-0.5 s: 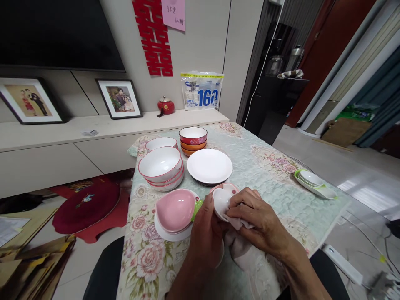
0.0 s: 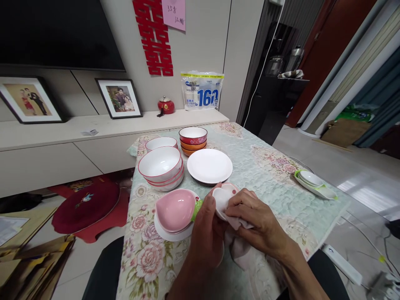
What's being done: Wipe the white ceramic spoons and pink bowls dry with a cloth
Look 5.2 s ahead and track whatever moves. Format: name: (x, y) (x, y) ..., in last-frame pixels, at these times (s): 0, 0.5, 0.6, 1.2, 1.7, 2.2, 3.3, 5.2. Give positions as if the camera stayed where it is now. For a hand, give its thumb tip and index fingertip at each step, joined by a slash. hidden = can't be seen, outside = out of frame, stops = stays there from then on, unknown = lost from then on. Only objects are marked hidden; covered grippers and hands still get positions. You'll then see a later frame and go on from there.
small white ceramic dish: (223, 205) (223, 205) (222, 205) (242, 203) (228, 201) (235, 203) (235, 207) (229, 204)
pale pink cloth: (242, 242) (243, 242) (243, 241) (254, 233) (243, 226) (248, 235) (249, 237) (244, 231)
right hand: (233, 219)/(225, 218) (236, 219)/(228, 217) (235, 219)/(224, 218) (256, 198)/(248, 195) (238, 202)/(234, 188) (247, 191)/(242, 185) (244, 194)/(241, 190) unknown

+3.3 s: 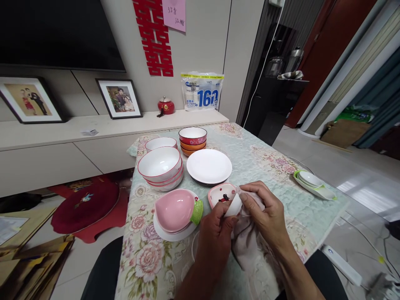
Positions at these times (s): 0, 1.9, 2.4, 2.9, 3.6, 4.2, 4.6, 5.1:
small white ceramic dish: (234, 208) (228, 204) (228, 204) (227, 196) (222, 194) (225, 205) (231, 200) (227, 206)
pale pink cloth: (248, 238) (242, 231) (242, 229) (240, 227) (236, 235) (238, 234) (241, 224) (237, 221)
left hand: (237, 215)/(241, 211) (233, 208)/(231, 214) (232, 206)/(231, 211) (229, 203)/(228, 206) (224, 199)/(223, 200) (231, 208)/(233, 213) (232, 207)/(233, 208) (234, 209)/(234, 212)

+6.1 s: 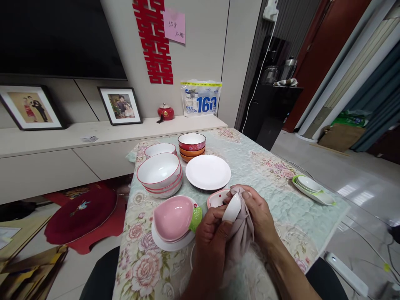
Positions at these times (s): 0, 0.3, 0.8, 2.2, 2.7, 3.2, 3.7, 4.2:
small white ceramic dish: (232, 209) (237, 212) (229, 213) (231, 206) (234, 212) (231, 208) (223, 204) (224, 204)
left hand: (233, 217)/(233, 219) (236, 219)/(236, 215) (233, 219)/(235, 219) (231, 217)/(231, 217) (237, 220)/(237, 221) (234, 217)/(233, 216) (227, 214)/(226, 212) (227, 213)/(227, 212)
right hand: (240, 192)/(231, 191) (245, 195)/(239, 199) (238, 198)/(227, 195) (241, 190)/(232, 190) (241, 197)/(240, 195) (241, 193)/(242, 192) (237, 205)/(230, 201) (237, 202)/(233, 204)

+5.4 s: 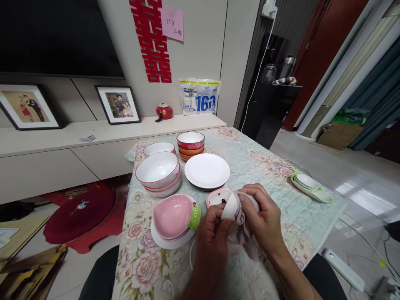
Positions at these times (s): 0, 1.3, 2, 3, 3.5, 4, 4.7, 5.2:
small white ceramic dish: (231, 208) (225, 211) (227, 209) (230, 207) (230, 211) (230, 206) (224, 202) (221, 201)
left hand: (231, 216)/(233, 216) (233, 216)/(234, 218) (232, 216)/(235, 213) (233, 218)/(231, 213) (235, 217)/(235, 218) (233, 217)/(233, 215) (229, 210)/(227, 208) (226, 211)/(223, 212)
right hand: (241, 195)/(237, 197) (236, 204)/(229, 203) (238, 200)/(231, 199) (243, 190)/(237, 191) (238, 201)/(231, 196) (239, 195)/(239, 197) (235, 198)/(236, 200) (235, 206)/(230, 207)

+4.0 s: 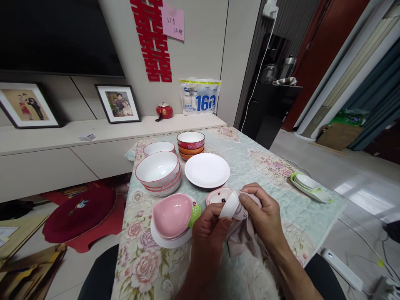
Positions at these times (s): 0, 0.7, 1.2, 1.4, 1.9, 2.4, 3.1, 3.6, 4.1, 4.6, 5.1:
small white ceramic dish: (230, 206) (224, 202) (222, 201) (224, 202) (225, 204) (235, 208) (230, 206) (228, 198) (225, 205) (226, 207) (227, 209)
pale pink cloth: (245, 233) (238, 227) (237, 229) (237, 233) (240, 231) (251, 232) (245, 231) (245, 230) (248, 228) (237, 231) (239, 232)
left hand: (233, 216)/(233, 214) (229, 210)/(227, 208) (227, 211)/(224, 211) (229, 213)/(228, 214) (230, 213)/(228, 214) (232, 213)/(233, 204) (230, 215)/(230, 212) (223, 206)/(224, 192) (219, 206)/(223, 192) unknown
right hand: (240, 195)/(240, 197) (236, 198)/(237, 200) (235, 206)/(230, 207) (236, 207)/(231, 206) (239, 198)/(237, 198) (246, 192)/(242, 195) (241, 192)/(232, 190) (240, 203)/(239, 201) (248, 197)/(237, 192) (235, 206)/(229, 207) (232, 210)/(229, 219)

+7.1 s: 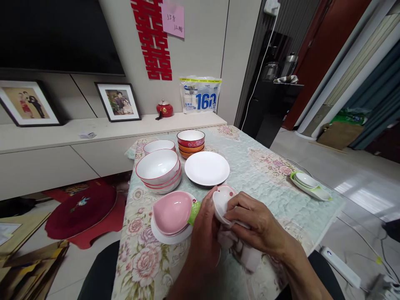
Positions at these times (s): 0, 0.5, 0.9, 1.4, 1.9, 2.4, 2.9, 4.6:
small white ceramic dish: hidden hidden (224, 205) (229, 211) (230, 209) (231, 211) (231, 210) (234, 214)
pale pink cloth: (243, 245) (243, 246) (243, 244) (246, 248) (250, 252) (247, 248) (247, 248) (245, 235)
right hand: (231, 221)/(226, 224) (230, 223)/(226, 224) (236, 221)/(227, 223) (233, 206)/(230, 209) (235, 213)/(237, 221) (236, 203)/(235, 208) (236, 200)/(234, 205) (240, 198)/(231, 198)

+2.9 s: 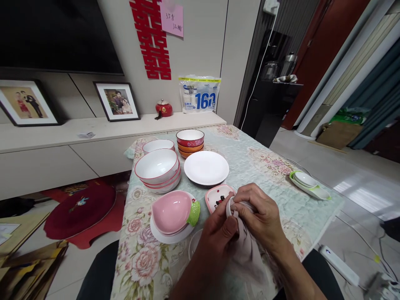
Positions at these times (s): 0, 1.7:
pale pink cloth: (246, 247) (244, 235)
left hand: (235, 216)/(236, 193) (241, 227)/(236, 191)

